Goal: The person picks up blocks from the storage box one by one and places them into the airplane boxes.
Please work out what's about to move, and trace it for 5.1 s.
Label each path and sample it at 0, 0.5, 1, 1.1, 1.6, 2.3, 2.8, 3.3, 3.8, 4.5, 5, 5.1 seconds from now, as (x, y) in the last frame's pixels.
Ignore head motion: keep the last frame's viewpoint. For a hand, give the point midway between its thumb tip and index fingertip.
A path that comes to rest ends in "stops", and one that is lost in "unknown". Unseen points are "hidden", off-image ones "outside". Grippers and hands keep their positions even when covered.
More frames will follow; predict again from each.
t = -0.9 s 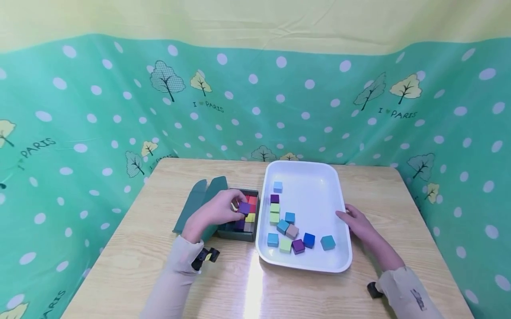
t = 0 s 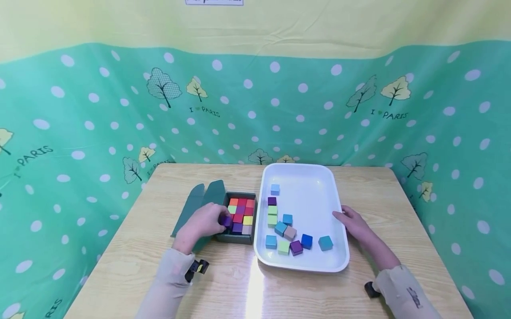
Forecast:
pale blue block: (275, 190) (275, 190) (275, 190) (275, 190) (275, 190) (275, 190) (275, 190) (279, 186) (283, 183) (244, 187) (244, 194) (245, 195)
left hand: (223, 224) (224, 227) (224, 227) (224, 227) (226, 229) (246, 186) (274, 181) (272, 187) (276, 184) (245, 191) (243, 197) (243, 199)

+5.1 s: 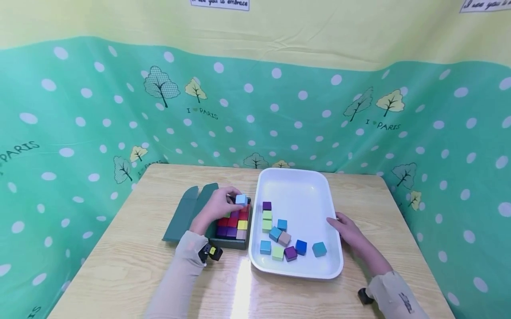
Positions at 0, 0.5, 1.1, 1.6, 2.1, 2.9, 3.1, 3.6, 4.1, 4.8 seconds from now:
cyan-blue block: (282, 225) (282, 225) (282, 225) (282, 225) (284, 222) (288, 218) (288, 212) (280, 208) (258, 207) (229, 200)
left hand: (239, 203) (242, 206) (242, 206) (256, 203) (285, 225) (287, 222) (289, 214) (278, 210) (255, 209) (225, 202)

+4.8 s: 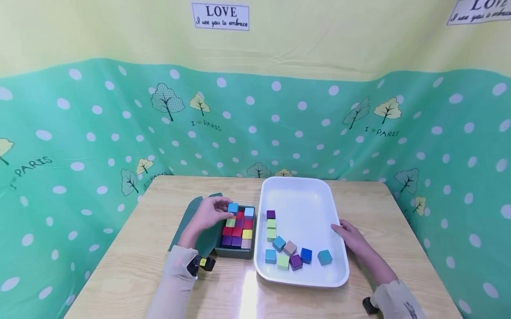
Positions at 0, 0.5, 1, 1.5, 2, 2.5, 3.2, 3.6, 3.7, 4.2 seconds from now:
teal block: (325, 257) (325, 257) (325, 257) (325, 257) (325, 257) (325, 257) (323, 242) (286, 217) (270, 213) (222, 209)
left hand: (230, 211) (234, 213) (237, 214) (238, 212) (310, 238) (326, 258) (322, 248) (285, 223) (269, 219) (221, 212)

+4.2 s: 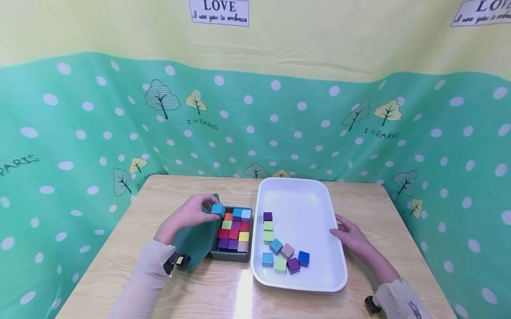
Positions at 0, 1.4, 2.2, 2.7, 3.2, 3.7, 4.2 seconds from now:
dark blue block: (303, 259) (303, 259) (303, 259) (303, 259) (306, 259) (308, 253) (297, 230)
left hand: (217, 214) (226, 214) (230, 218) (305, 246) (305, 262) (307, 259) (299, 235)

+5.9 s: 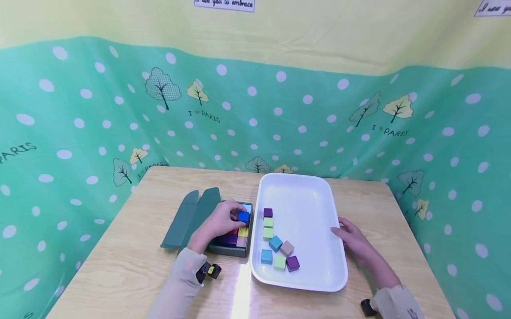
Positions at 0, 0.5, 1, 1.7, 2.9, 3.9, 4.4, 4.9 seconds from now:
dark purple block: (267, 213) (267, 213) (267, 213) (267, 213) hidden (255, 201) (236, 207) (233, 213)
left hand: (243, 220) (244, 220) (244, 220) (262, 206) (270, 208) (254, 204) (235, 210) (231, 216)

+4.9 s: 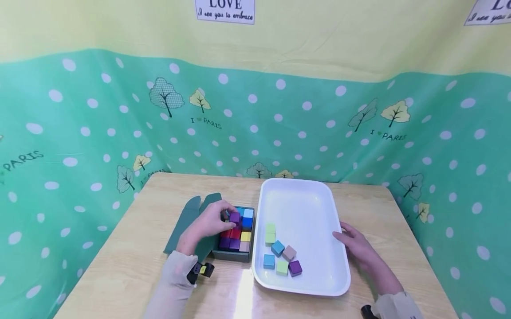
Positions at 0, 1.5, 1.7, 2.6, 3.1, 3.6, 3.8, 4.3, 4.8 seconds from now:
pinkish beige block: (289, 253) (289, 253) (289, 253) (289, 254) (291, 252) (296, 245) (296, 244) (289, 227) (242, 220)
left hand: (233, 221) (235, 224) (237, 222) (292, 251) (286, 257) (291, 250) (292, 248) (287, 234) (242, 224)

